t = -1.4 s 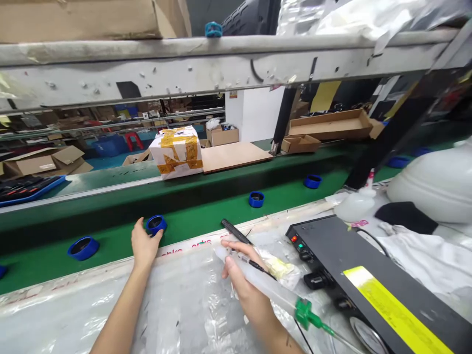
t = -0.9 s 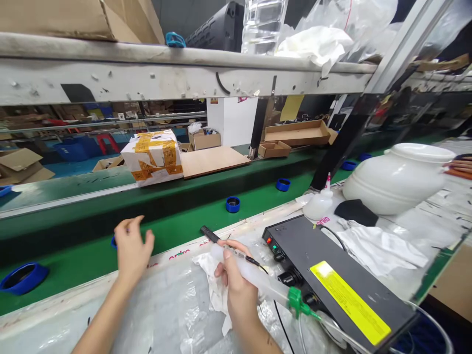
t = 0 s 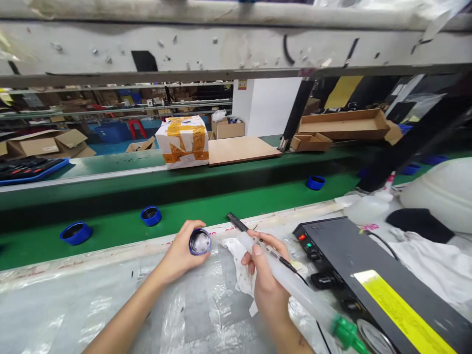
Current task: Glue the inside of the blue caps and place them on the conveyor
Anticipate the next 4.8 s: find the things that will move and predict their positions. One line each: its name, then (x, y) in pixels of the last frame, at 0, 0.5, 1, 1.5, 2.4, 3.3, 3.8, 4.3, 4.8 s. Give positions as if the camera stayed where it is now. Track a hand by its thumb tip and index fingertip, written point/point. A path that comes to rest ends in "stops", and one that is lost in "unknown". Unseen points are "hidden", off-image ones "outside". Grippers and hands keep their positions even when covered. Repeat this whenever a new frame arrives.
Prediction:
glue syringe with green fitting: (291, 283) (261, 292) (260, 290) (265, 289) (266, 295) (263, 297) (258, 301) (254, 305) (253, 305)
blue cap: (200, 242) (198, 267) stops
left hand: (205, 250)/(206, 230) (207, 281)/(210, 256) (206, 281)/(213, 259) (206, 278)/(212, 261) (205, 279)/(210, 259) (206, 280)/(210, 262) (204, 280)/(210, 262) (198, 284)/(210, 261) (202, 285)/(211, 263)
right hand: (256, 243)/(255, 235) (221, 270)/(220, 262) (223, 265)/(223, 261) (225, 263)/(226, 259) (225, 270)/(223, 265) (224, 278)/(219, 274) (218, 283)/(213, 280) (212, 289)/(209, 282) (209, 287)/(208, 279)

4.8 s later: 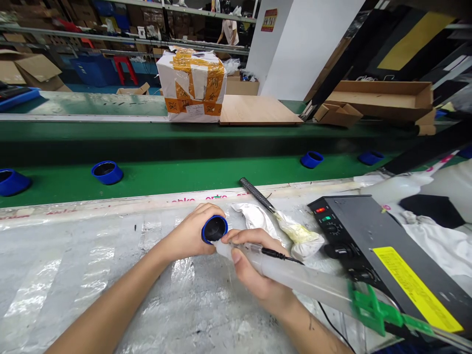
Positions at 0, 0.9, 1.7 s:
glue syringe with green fitting: (291, 274) (288, 270) (296, 266)
right hand: (231, 250)/(232, 242) (230, 243)/(232, 235) (238, 233)/(241, 227)

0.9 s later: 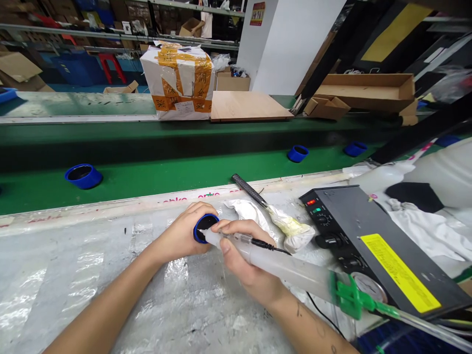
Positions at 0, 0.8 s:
right hand: (220, 240)/(221, 233) (228, 231)/(230, 224)

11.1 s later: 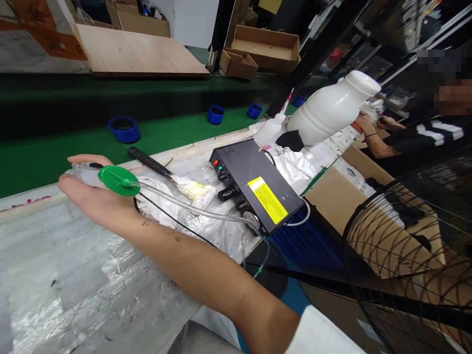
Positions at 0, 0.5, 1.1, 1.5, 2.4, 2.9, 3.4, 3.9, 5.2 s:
glue syringe with green fitting: hidden (98, 178) (159, 179) (158, 175) (114, 239) (105, 245) (99, 253) (88, 263) (69, 280)
blue cap: (124, 129) (124, 129) (124, 129) (73, 176) (59, 229) stops

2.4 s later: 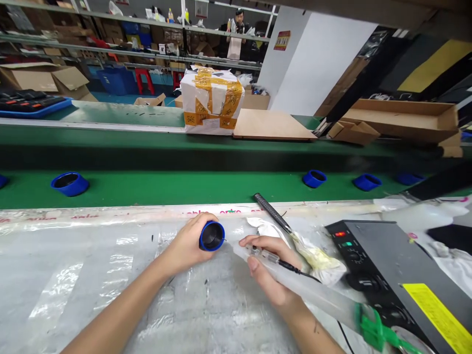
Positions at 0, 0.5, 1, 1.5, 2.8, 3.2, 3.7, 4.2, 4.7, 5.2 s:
glue syringe with green fitting: (304, 286) (303, 290) (303, 295) (299, 301) (290, 308) (286, 305) (284, 299) (282, 288) (288, 284) (294, 282)
right hand: (251, 255)/(251, 247) (250, 256)/(250, 250) (248, 262)/(247, 255) (247, 267)/(243, 261) (233, 276)/(231, 270) (231, 275)/(229, 268) (230, 270)/(232, 262) (233, 261)/(238, 253) (239, 253)/(244, 246) (245, 248)/(249, 244)

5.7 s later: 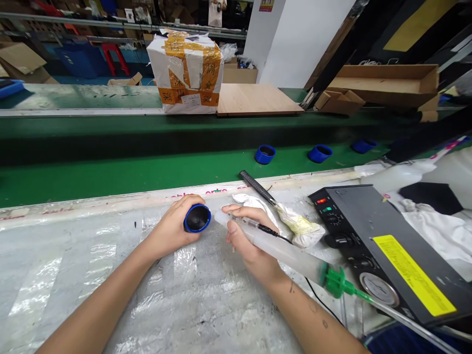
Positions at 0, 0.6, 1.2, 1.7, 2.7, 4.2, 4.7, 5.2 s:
glue syringe with green fitting: (274, 246) (278, 259) (276, 255) (284, 235) (286, 227) (284, 246) (285, 248) (282, 250)
blue cap: (197, 218) (198, 217) (196, 218) (185, 197) (148, 167) stops
blue cap: (265, 154) (265, 154) (265, 154) (265, 154) (258, 151) (207, 205) stops
left hand: (198, 226)/(205, 207) (197, 227)/(205, 207) (196, 226)/(205, 207) (192, 206)/(186, 187) (243, 163)/(246, 155) (201, 219)/(214, 199) stops
right hand: (230, 223)/(232, 216) (229, 228)/(228, 222) (230, 229)/(226, 225) (243, 213)/(242, 203) (267, 190)/(282, 179) (242, 220)/(240, 214) (242, 220)/(240, 216) (239, 224)/(236, 219)

